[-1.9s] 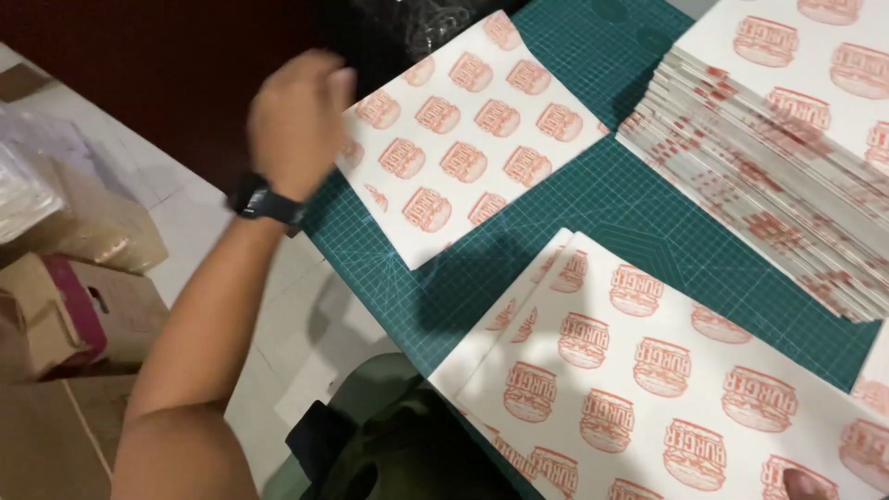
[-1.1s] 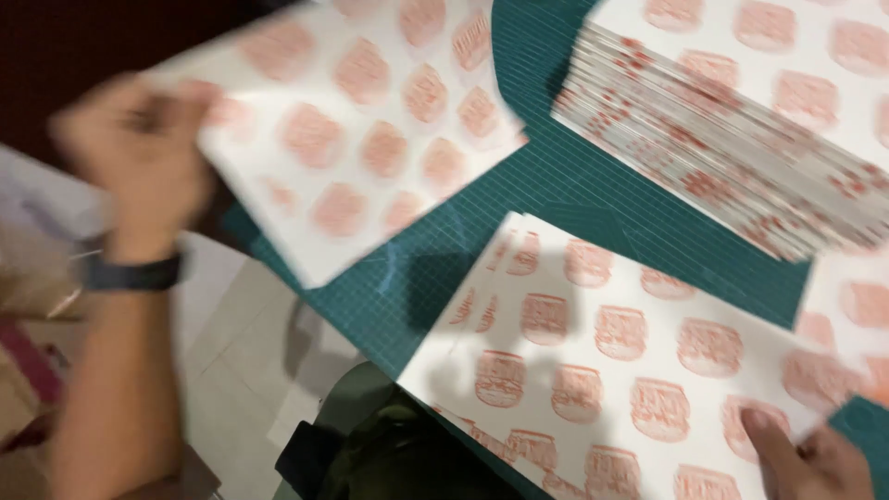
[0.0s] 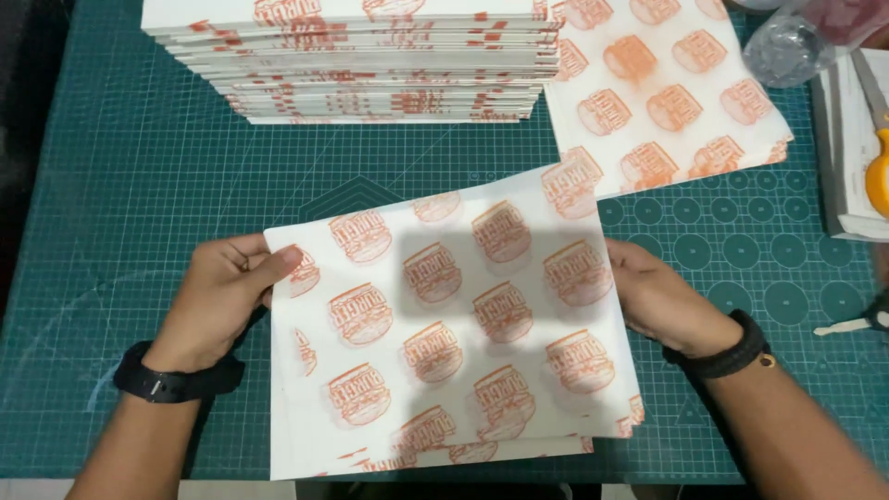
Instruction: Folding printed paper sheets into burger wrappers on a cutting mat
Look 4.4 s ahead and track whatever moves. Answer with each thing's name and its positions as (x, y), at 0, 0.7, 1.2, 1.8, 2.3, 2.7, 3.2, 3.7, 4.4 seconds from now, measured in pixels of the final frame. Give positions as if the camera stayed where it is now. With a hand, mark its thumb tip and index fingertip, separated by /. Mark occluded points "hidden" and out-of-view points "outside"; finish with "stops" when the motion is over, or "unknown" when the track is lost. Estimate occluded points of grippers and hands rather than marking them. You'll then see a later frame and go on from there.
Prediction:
folded burger-print paper sheet: (451, 319) (463, 319) (481, 323) (467, 319) (478, 129) (454, 100) (482, 83) (482, 82) (479, 71)
bundle of burger-print wrappers: (451, 340) (441, 331) (454, 334) (452, 317) (446, 130) (415, 104) (430, 87) (423, 86) (417, 74)
left hand: (302, 253)/(308, 250) (294, 247)/(313, 256) (282, 249)/(288, 255) (254, 286)/(295, 276) (218, 205)/(204, 159) (222, 158)/(203, 126) (232, 150)/(214, 102) (222, 144)/(220, 105) (230, 144)/(221, 103)
right hand: (568, 262)/(536, 260) (556, 289)/(539, 265) (569, 291)/(551, 274) (592, 287)/(563, 252) (635, 188)/(641, 170) (577, 129)/(595, 85) (577, 114)/(601, 93) (573, 113)/(593, 77) (559, 127)/(581, 66)

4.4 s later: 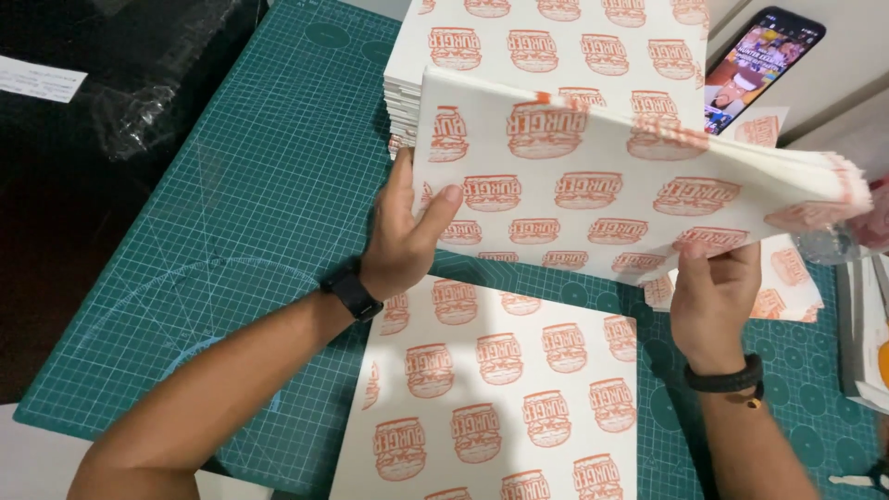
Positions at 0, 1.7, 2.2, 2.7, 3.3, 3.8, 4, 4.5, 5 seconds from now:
folded burger-print paper sheet: (611, 178) (599, 35) (581, 71) (559, 74) (562, 56) (556, 56) (558, 58) (557, 61) (553, 51)
bundle of burger-print wrappers: (611, 178) (599, 35) (581, 71) (559, 74) (562, 56) (556, 56) (558, 58) (557, 61) (553, 51)
right hand: (694, 248)/(718, 207) (743, 3)/outside (690, 52)/(694, 65) (692, 52)/(690, 63) (708, 43)/(703, 44) (690, 50)/(723, 50) (694, 48)/(710, 42) (689, 50)/(731, 57) (773, 42)/(780, 60)

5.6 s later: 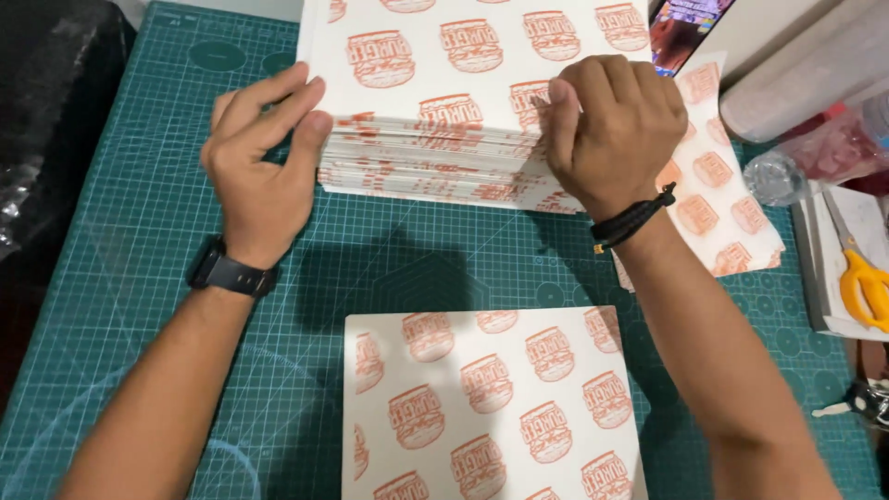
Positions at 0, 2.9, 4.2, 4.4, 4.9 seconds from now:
left hand: (326, 111)/(319, 86) (508, 141)/(506, 91) (506, 139)/(508, 91) (510, 142)/(511, 92) (513, 152)/(511, 98)
right hand: (563, 83)/(574, 93) (591, 62)/(597, 82) unknown

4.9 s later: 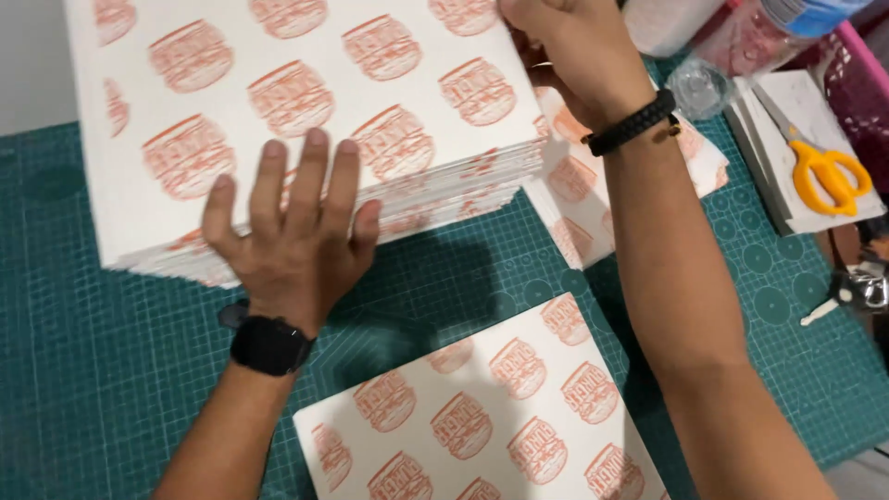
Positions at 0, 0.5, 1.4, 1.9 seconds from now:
right hand: (505, 10)/(522, 32) (485, 28)/(520, 39) (492, 26)/(531, 28) (489, 27)/(505, 24)

